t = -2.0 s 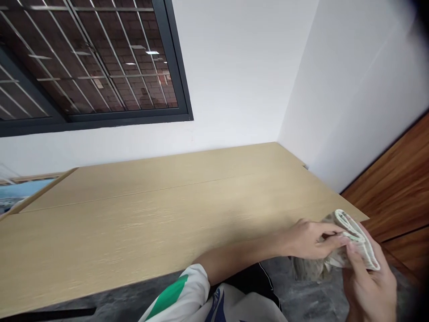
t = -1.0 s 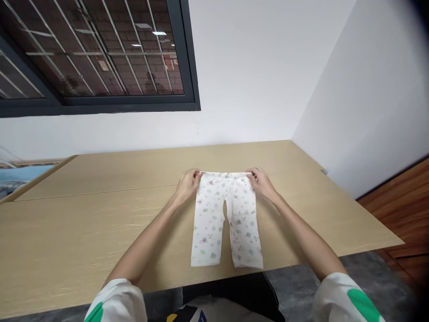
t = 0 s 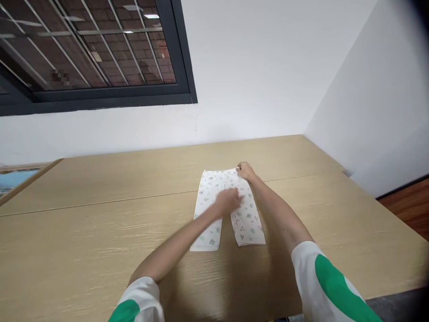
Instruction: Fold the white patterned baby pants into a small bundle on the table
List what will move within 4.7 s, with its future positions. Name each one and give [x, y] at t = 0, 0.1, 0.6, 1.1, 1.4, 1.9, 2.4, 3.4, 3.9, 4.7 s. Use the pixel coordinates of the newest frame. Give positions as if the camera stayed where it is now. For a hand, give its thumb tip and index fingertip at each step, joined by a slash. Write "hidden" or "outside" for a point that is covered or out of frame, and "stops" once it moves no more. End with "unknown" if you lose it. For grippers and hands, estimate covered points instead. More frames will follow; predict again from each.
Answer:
white patterned baby pants: [225, 204] [223, 204] [222, 204] [211, 210] [209, 212] [209, 208] [210, 212] [216, 235] [232, 282] [225, 237]
left hand: [240, 196]/[234, 196] [267, 234]/[254, 229] [252, 235]/[249, 244] [198, 242]/[200, 252] [192, 244]/[189, 250] [219, 264]/[212, 249] [218, 266]/[215, 246] [229, 304]/[229, 282] outside [240, 286]/[232, 263]

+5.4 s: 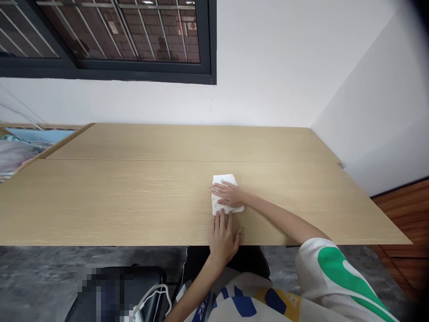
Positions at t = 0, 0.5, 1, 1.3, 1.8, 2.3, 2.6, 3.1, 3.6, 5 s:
white patterned baby pants: [227, 194] [227, 195] [228, 195] [233, 207] [233, 204] [232, 203] [233, 200] [233, 204] [234, 199] [220, 164]
left hand: [238, 229]/[231, 212] [236, 228]/[231, 212] [219, 211]/[223, 210] [225, 227]/[224, 224] [222, 208]/[220, 209] [225, 206]/[222, 194] [234, 209]/[234, 193] [228, 209]/[226, 195] [224, 205]/[229, 195] [228, 177]/[224, 170]
right hand: [218, 202]/[210, 191] [222, 184]/[216, 174] [237, 222]/[232, 204] [249, 226]/[239, 220] [245, 201]/[243, 199] [240, 199]/[242, 188] [230, 207]/[226, 193] [240, 208]/[237, 194] [243, 203]/[236, 193] [217, 164]/[213, 157]

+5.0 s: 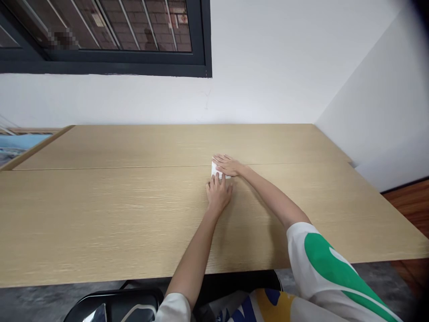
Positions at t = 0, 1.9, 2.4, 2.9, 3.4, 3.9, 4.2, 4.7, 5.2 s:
white patterned baby pants: [220, 169] outside outside outside [308, 300] [229, 209] [225, 196] [227, 190] [226, 189]
left hand: [230, 184]/[224, 175] outside outside outside [260, 236]/[262, 217] [207, 166]/[208, 169] [207, 158]/[208, 160] [240, 174]/[237, 175] [261, 228]/[255, 228]
right hand: [216, 168]/[211, 161] outside outside outside [408, 275]/[395, 254] [254, 172]/[249, 172] [246, 163]/[243, 162] [243, 156]/[242, 154] [243, 157]/[242, 154]

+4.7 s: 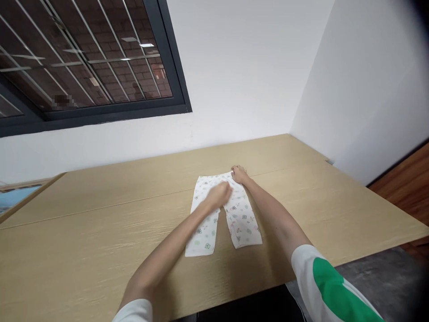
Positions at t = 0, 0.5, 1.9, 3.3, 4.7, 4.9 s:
white patterned baby pants: [223, 209] [220, 208] [201, 213] [204, 216] [219, 234] [219, 236]
left hand: [230, 190]/[228, 192] [260, 242]/[254, 244] [209, 265]/[203, 246] [213, 268]/[208, 251] [236, 278]/[227, 257] [238, 281]/[228, 260]
right hand: [232, 173]/[231, 171] [232, 173]/[231, 171] [174, 236]/[166, 221] [200, 200]/[193, 195] [217, 210]/[214, 205] [206, 246]/[198, 230]

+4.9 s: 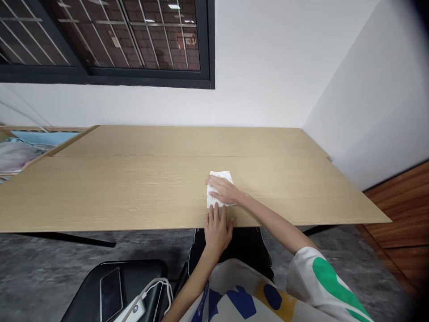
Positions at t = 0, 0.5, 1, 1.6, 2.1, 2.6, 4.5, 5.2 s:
white patterned baby pants: [221, 190] [221, 190] [220, 192] [226, 204] [227, 194] [228, 191] [225, 162] [222, 158]
left hand: [229, 219]/[224, 207] [229, 219]/[225, 207] [228, 221]/[225, 209] [216, 229]/[219, 218] [216, 196]/[213, 190] [227, 198]/[226, 186] [218, 167]/[216, 160] [227, 175]/[223, 166]
right hand: [211, 193]/[206, 182] [213, 197]/[206, 188] [222, 185]/[219, 179] [240, 217]/[234, 213] [238, 186]/[237, 185] [227, 196]/[223, 186] [228, 155]/[231, 149] [212, 166]/[207, 167]

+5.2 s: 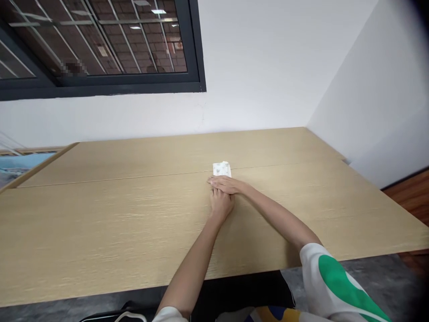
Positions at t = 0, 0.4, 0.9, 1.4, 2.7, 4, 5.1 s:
white patterned baby pants: [222, 173] [221, 175] [223, 174] [228, 175] outside [236, 209] [232, 191]
left hand: [231, 192]/[224, 182] [232, 191]/[227, 182] [224, 187]/[219, 180] [229, 185]/[228, 179] outside [208, 170]/[209, 173] [282, 224]/[268, 218]
right hand: [212, 184]/[206, 184] [220, 174]/[215, 168] [227, 165]/[226, 158] [231, 175]/[232, 168] outside [252, 166]/[248, 167] [243, 159]/[243, 156]

